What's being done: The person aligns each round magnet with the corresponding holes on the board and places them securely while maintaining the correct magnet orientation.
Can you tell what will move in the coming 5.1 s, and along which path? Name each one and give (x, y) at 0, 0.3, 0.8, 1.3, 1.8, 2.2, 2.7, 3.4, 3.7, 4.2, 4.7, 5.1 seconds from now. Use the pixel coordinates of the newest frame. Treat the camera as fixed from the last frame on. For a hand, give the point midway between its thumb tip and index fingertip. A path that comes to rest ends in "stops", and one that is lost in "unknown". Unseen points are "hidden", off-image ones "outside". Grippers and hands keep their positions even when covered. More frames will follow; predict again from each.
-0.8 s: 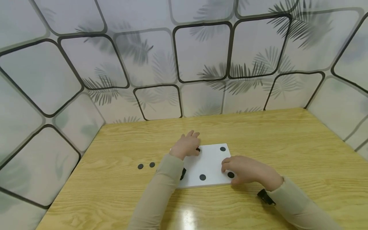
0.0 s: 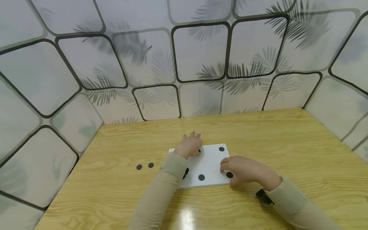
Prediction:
left hand: (198, 151) (199, 149) (199, 148) (198, 150) (196, 151) (195, 151) (193, 151) (189, 154) (186, 155) (180, 156) (176, 157) (172, 157)

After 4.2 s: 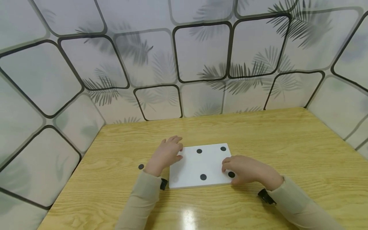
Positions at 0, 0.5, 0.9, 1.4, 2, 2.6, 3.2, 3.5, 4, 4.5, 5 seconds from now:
left hand: (182, 156) (177, 157) (174, 157) (169, 158) (161, 160) (154, 163) (154, 165) (153, 165) (154, 167) (154, 169) (151, 170)

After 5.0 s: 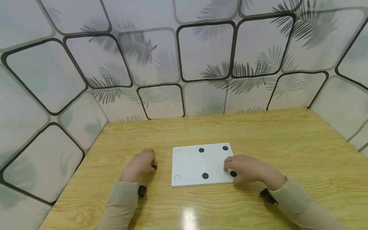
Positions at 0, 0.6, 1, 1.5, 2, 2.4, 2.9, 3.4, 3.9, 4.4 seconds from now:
round black magnet: (155, 167) (155, 167) (157, 165) (162, 168) (166, 169) (168, 170) (169, 171) (171, 172) (172, 173) (174, 175)
left hand: (153, 168) (154, 169) (156, 169) (159, 171) (164, 174) (165, 174) (167, 175) (170, 177) stops

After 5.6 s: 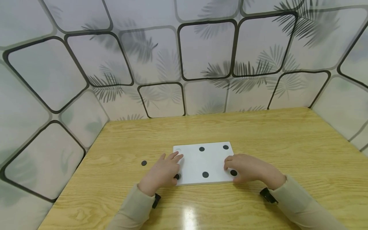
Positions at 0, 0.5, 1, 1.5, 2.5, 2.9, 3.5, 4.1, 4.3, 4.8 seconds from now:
left hand: (173, 179) (175, 179) (174, 179) (172, 176) (161, 168) (160, 167) (157, 166) (152, 164) (150, 163) (149, 163)

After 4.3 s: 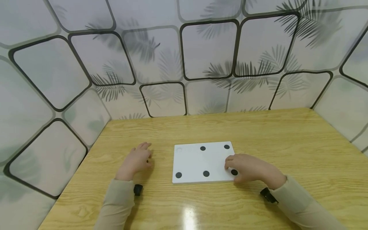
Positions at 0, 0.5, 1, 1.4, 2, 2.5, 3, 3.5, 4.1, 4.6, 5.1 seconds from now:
round black magnet: (147, 161) (147, 161) (147, 161) (147, 161) (147, 164) (146, 165) (147, 166) (154, 163) (168, 155) (176, 150) (180, 149)
left hand: (152, 162) (150, 162) (147, 163) (147, 163) (146, 166) (144, 167) (143, 168) (151, 165) (165, 157) (173, 152) (177, 151)

